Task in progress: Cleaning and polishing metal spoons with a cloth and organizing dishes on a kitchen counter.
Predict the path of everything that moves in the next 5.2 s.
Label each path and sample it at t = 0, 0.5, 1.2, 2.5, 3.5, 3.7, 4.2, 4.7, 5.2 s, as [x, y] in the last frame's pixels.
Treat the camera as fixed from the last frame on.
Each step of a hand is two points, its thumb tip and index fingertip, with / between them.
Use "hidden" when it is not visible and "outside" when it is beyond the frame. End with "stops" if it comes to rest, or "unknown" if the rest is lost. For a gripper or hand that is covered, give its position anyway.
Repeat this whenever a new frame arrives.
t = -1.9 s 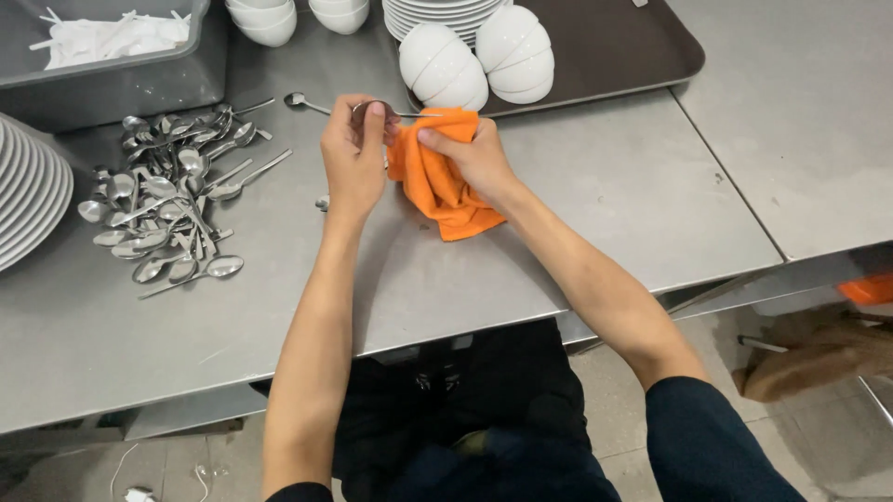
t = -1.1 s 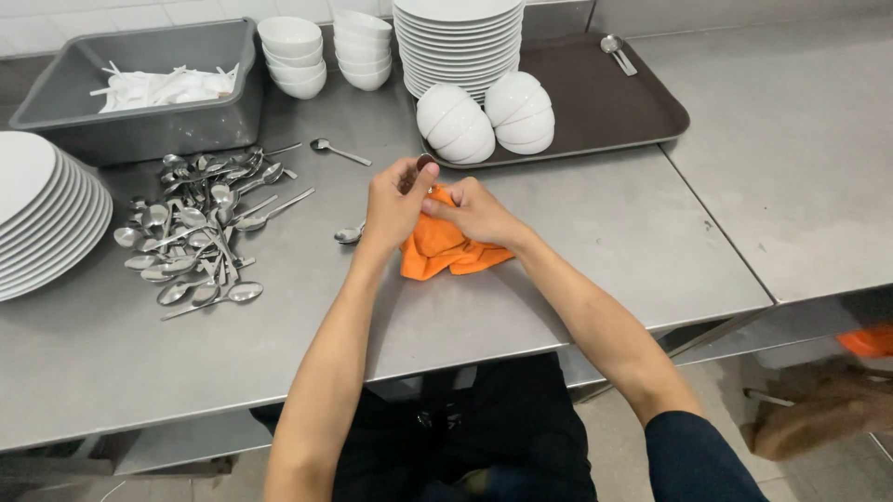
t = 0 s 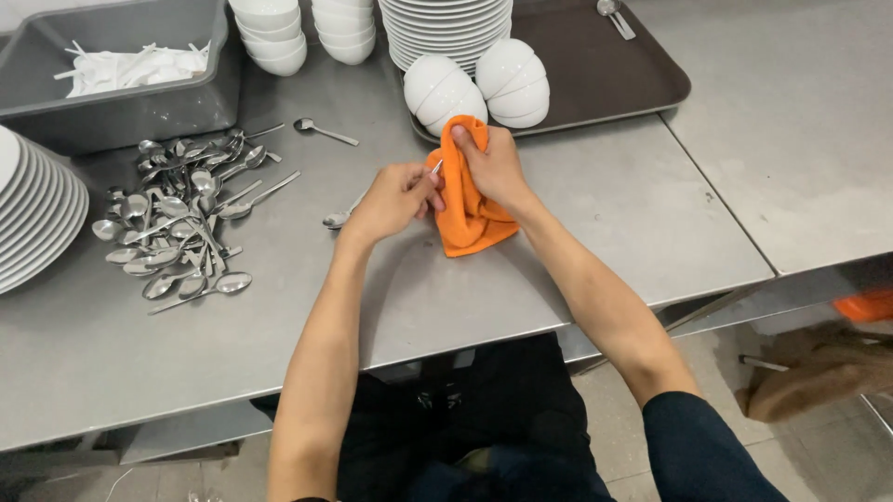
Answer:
orange cloth: [467, 195] [463, 197] [461, 201] [454, 212] [464, 182] [450, 200] [460, 197] [449, 212] [464, 197]
metal spoon: [437, 167] [431, 166] [422, 169] [420, 173] [457, 130] [466, 131] [429, 149] [409, 159] [422, 146]
left hand: [433, 177]/[442, 190] [426, 176]/[432, 193] [417, 177]/[424, 196] [400, 173]/[405, 183] [426, 156]/[425, 188] [427, 159]/[427, 190] [390, 142]/[392, 173] [368, 127]/[379, 157] [378, 133]/[392, 158]
right hand: [455, 135]/[459, 155] [453, 134]/[466, 156] [445, 145]/[470, 168] [431, 169]/[432, 171] [465, 112]/[467, 134] [418, 151]/[428, 158] [453, 152]/[455, 143] [436, 176]/[438, 176] [443, 145]/[455, 148]

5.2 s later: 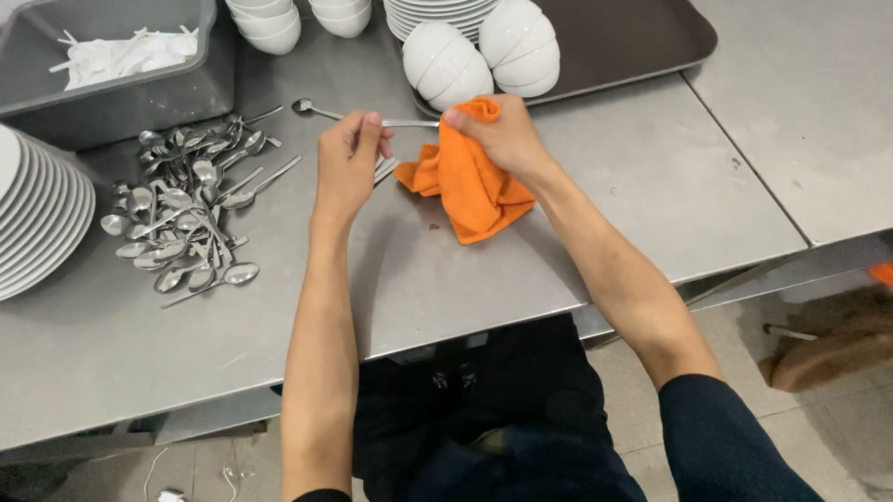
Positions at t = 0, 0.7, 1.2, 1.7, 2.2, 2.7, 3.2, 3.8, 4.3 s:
orange cloth: [469, 176] [467, 161] [474, 189] [474, 189] [474, 189] [474, 189] [474, 189] [462, 182] [457, 191]
metal spoon: [421, 124] [453, 119] [382, 68] [535, 33] [589, 59] [582, 63] [574, 56] stops
metal spoon: hidden hidden hidden hidden hidden [384, 175] [378, 161] [359, 130] [387, 119]
left hand: [374, 112]/[390, 139] [429, 155]/[435, 179] [368, 121]/[382, 154] [406, 172]/[392, 149] [373, 190]/[373, 174] [366, 184]/[369, 177] [366, 169]/[371, 156] [351, 122]/[339, 111] [388, 118]/[376, 114]
right hand: [445, 121]/[458, 124] [460, 92]/[470, 106] [444, 118]/[446, 92] [535, 64]/[536, 59] [587, 84]/[592, 78] [586, 93]/[580, 80] [540, 74]/[532, 68] [448, 109]/[446, 110] [420, 130]/[412, 128]

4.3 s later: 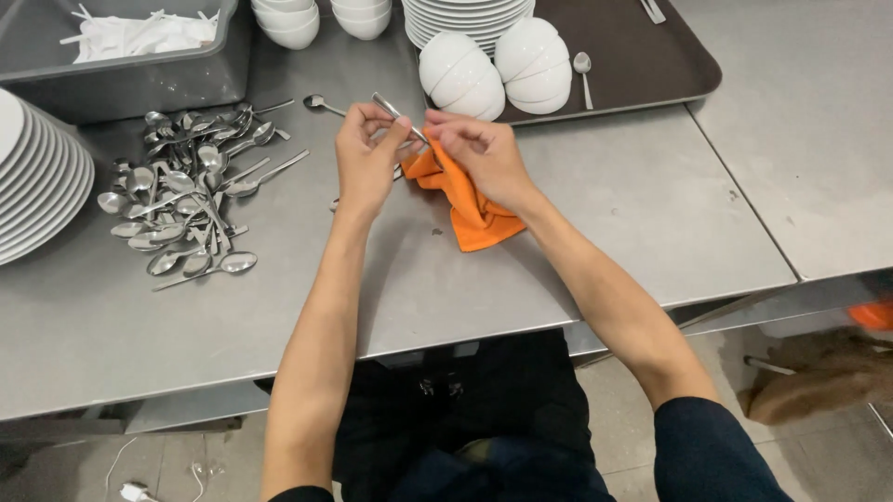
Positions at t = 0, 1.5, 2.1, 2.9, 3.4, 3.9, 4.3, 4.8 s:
metal spoon: [403, 121] [409, 125] [406, 114] [412, 112] [409, 123] [408, 120] [405, 119] [452, 118]
left hand: [404, 121]/[393, 116] [407, 119]/[396, 109] [423, 127]/[417, 116] [428, 131]/[425, 124] [424, 130]/[423, 127] [426, 136]/[425, 129] [425, 130]/[429, 133] [440, 142]/[445, 143]
right hand: [436, 135]/[427, 133] [431, 156]/[418, 149] [437, 146]/[440, 170] [441, 150]/[441, 167] [438, 142]/[431, 144] [424, 156]/[419, 134] [428, 142]/[423, 140] [439, 121]/[427, 125]

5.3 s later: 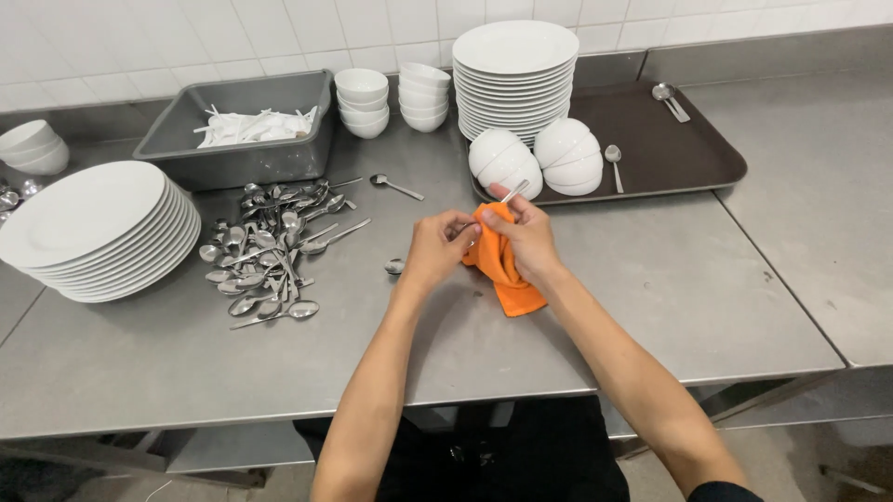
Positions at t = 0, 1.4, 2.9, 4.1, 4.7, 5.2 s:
orange cloth: [501, 262] [503, 254] [495, 265] [501, 266] [517, 242] [509, 252]
metal spoon: [498, 206] [474, 227] [490, 205] [496, 208] [494, 216] [494, 216]
left hand: [478, 231]/[478, 223] [470, 233]/[470, 229] [462, 227]/[465, 243] stops
right hand: [479, 215]/[493, 188] [484, 205]/[489, 217] [465, 214]/[477, 239] [467, 227]/[484, 236] [527, 176]/[533, 197] [490, 195]/[500, 215]

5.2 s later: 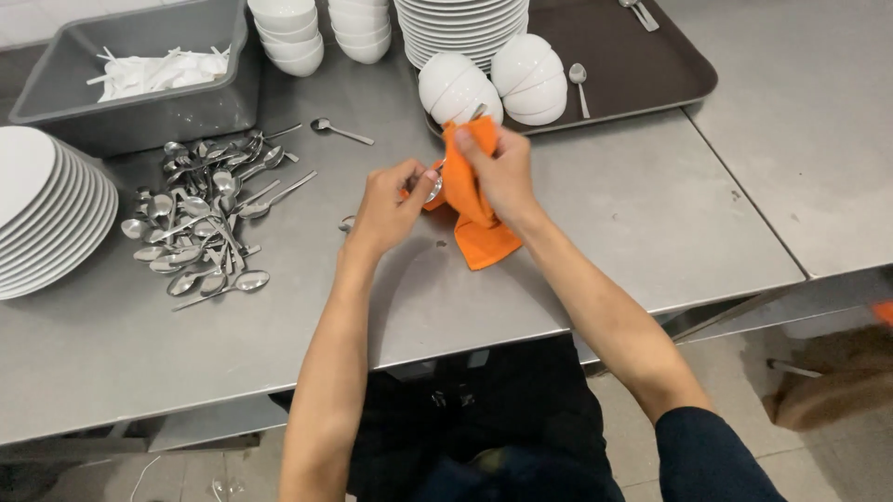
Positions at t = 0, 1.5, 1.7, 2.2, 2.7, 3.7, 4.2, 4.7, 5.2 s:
orange cloth: [472, 195] [468, 207] [468, 194] [464, 205] [464, 206] [468, 210] [464, 209] [471, 192] [463, 212]
metal spoon: [452, 156] [434, 156] [429, 160] [425, 174] [420, 181] [449, 144] [447, 138] [457, 137] [423, 168]
left hand: [431, 176]/[428, 194] [428, 173]/[431, 177] [419, 167]/[422, 174] [426, 176]/[429, 183] [429, 181]/[431, 188] [427, 175]/[431, 199] [426, 168]/[423, 211] [431, 165]/[432, 208] [385, 148]/[388, 180]
right hand: [445, 132]/[459, 155] [431, 143]/[438, 153] [487, 108]/[455, 111] [443, 154]/[450, 161] [448, 155]/[446, 164] [431, 169]/[439, 175] [423, 155]/[426, 161] [462, 123]/[464, 133] [452, 174]/[461, 178]

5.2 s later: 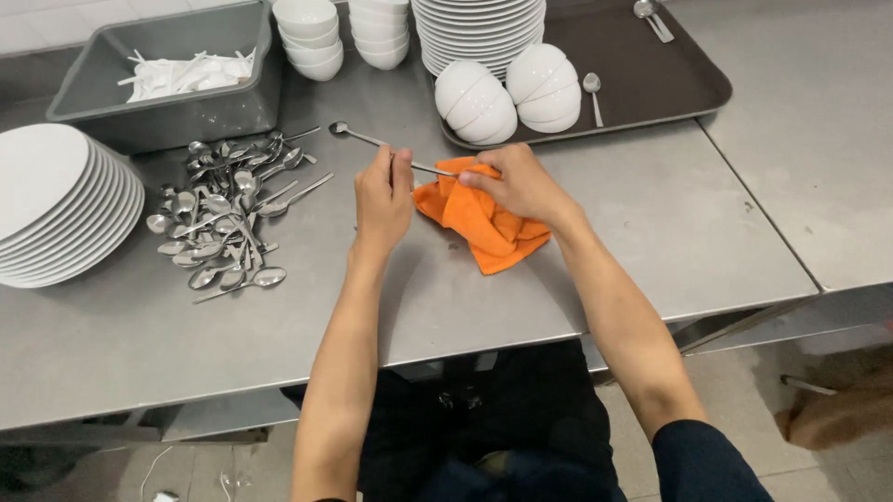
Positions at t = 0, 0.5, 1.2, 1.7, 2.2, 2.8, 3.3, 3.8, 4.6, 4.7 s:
orange cloth: [477, 216] [490, 200] [486, 208] [486, 207] [481, 214] [497, 186] [483, 191] [484, 192] [480, 219] [481, 215]
metal spoon: [440, 172] [452, 166] [454, 158] [453, 157] [444, 164] [462, 153] [476, 143] [474, 147] [435, 165] [437, 160]
left hand: [403, 151]/[405, 182] [421, 160]/[426, 198] [417, 157]/[418, 189] [414, 154]/[416, 187] [401, 149]/[405, 183] [440, 167]/[442, 194] [449, 174]/[454, 205] [446, 177]/[445, 206] [397, 143]/[403, 174] [401, 146]/[406, 175]
right hand: [468, 178]/[476, 183] [483, 139]/[497, 149] [486, 152]/[490, 166] [484, 149]/[487, 156] [473, 171]/[483, 184] [499, 119]/[503, 130] [488, 119]/[485, 132] [487, 126]/[486, 136] [463, 175]/[459, 170] [466, 169]/[460, 154]

